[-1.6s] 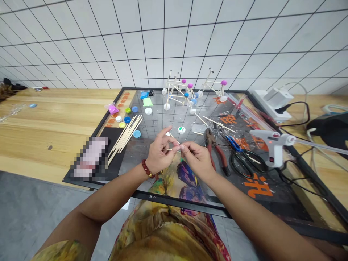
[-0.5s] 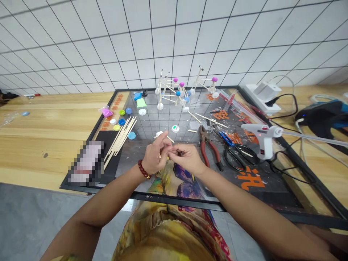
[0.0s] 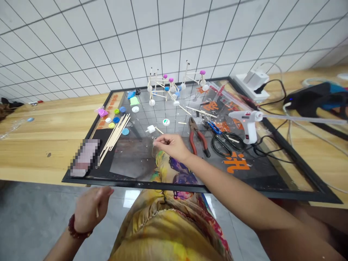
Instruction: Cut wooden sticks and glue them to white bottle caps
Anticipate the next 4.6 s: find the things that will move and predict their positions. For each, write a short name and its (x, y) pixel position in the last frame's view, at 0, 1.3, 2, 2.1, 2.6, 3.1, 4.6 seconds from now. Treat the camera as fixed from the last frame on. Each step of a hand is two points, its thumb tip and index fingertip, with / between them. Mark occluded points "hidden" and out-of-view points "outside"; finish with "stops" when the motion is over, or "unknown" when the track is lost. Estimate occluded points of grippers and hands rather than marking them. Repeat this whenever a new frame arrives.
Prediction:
right hand: (152, 143)/(154, 145) (158, 138)/(160, 151) (158, 139)/(160, 149) (158, 139)/(160, 150) (158, 140)/(160, 152) stops

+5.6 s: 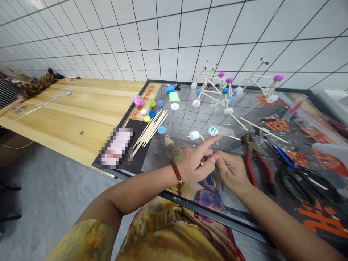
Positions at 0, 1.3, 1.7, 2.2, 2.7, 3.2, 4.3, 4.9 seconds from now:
short wooden stick: (203, 162) (202, 163) (200, 160) hidden hidden hidden (215, 153) (214, 143)
left hand: (215, 160)/(220, 135) (214, 159)/(219, 134) (213, 156)/(219, 133) (217, 155)/(215, 127) (221, 160)/(217, 130) (215, 156)/(221, 131) (204, 144)/(203, 118) (182, 127)/(185, 122)
right hand: (212, 154)/(217, 169) (211, 155)/(216, 168) (212, 154)/(211, 168) (215, 152)/(208, 165) (216, 154)/(212, 168) (215, 156)/(209, 167) (216, 159)/(212, 162) (216, 151)/(211, 147)

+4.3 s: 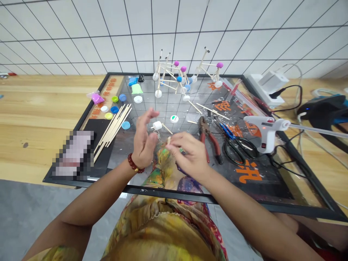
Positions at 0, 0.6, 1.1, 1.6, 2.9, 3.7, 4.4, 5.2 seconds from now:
short wooden stick: (169, 141) (172, 132) (156, 134) (155, 136) (156, 144) stops
left hand: (155, 134)/(152, 109) (145, 121)/(147, 115) (147, 131)/(150, 130) (147, 126)/(151, 127) (160, 131)/(161, 118) (160, 133)/(162, 124) (162, 130)/(160, 118) (150, 119)/(153, 117)
right hand: (169, 146)/(167, 149) (174, 138)/(170, 135) (162, 140)/(160, 141) (160, 142)/(159, 144) (170, 133)/(170, 132) (171, 132)/(170, 132) (173, 128)/(173, 124) (153, 158)/(162, 161)

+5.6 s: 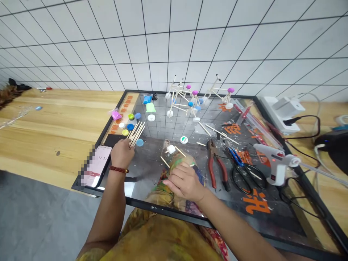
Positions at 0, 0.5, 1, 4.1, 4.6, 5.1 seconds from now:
light blue bottle cap: (140, 143) (151, 140) (158, 135) stops
left hand: (132, 147)/(131, 142) (148, 144)/(151, 135) (135, 144)/(134, 137) unknown

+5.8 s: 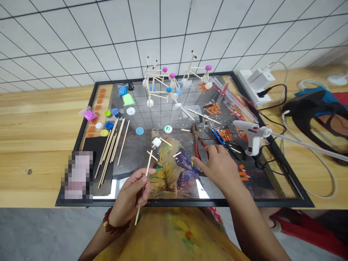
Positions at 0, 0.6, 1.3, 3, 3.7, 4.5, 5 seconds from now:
short wooden stick: (153, 156) (153, 156) (176, 146) (194, 186) (191, 177) (192, 163) (192, 163)
long wooden stick: (144, 187) (141, 184) (166, 169) (172, 175) (174, 179) (171, 174) (165, 169)
left hand: (149, 175)/(155, 172) (144, 171)/(150, 175) (179, 150)/(178, 160) (169, 191)/(181, 181) (182, 178)/(185, 185) (176, 172)/(175, 182) (171, 163)/(174, 173)
right hand: (194, 155)/(204, 151) (152, 160)/(155, 159) (173, 152)/(177, 153) (204, 191)/(206, 193) (197, 169)/(196, 172) (197, 160)/(198, 151) (200, 156)/(214, 154)

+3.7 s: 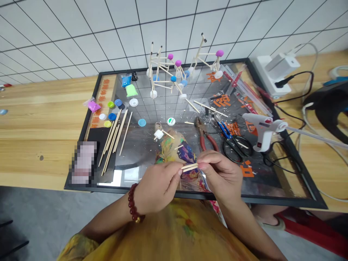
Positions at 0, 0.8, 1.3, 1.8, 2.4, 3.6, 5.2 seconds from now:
short wooden stick: (190, 169) (191, 155) stops
long wooden stick: (173, 170) (171, 166) (165, 161) (163, 163) (167, 159) (171, 164) (172, 166)
red-handled pliers: (204, 135) (204, 135) (203, 135) (209, 138) (202, 179) (200, 179) hidden
left hand: (182, 170)/(185, 177) (176, 164)/(175, 174) (171, 155)/(174, 165) (171, 152)/(173, 161) (177, 152)/(179, 163) (179, 161)/(178, 177) (176, 161)/(180, 169)
right hand: (198, 162)/(197, 165) (199, 153)/(201, 145) (203, 150)/(218, 149) (217, 141)/(216, 146) (210, 200)/(214, 203) (205, 189)/(201, 172) unknown

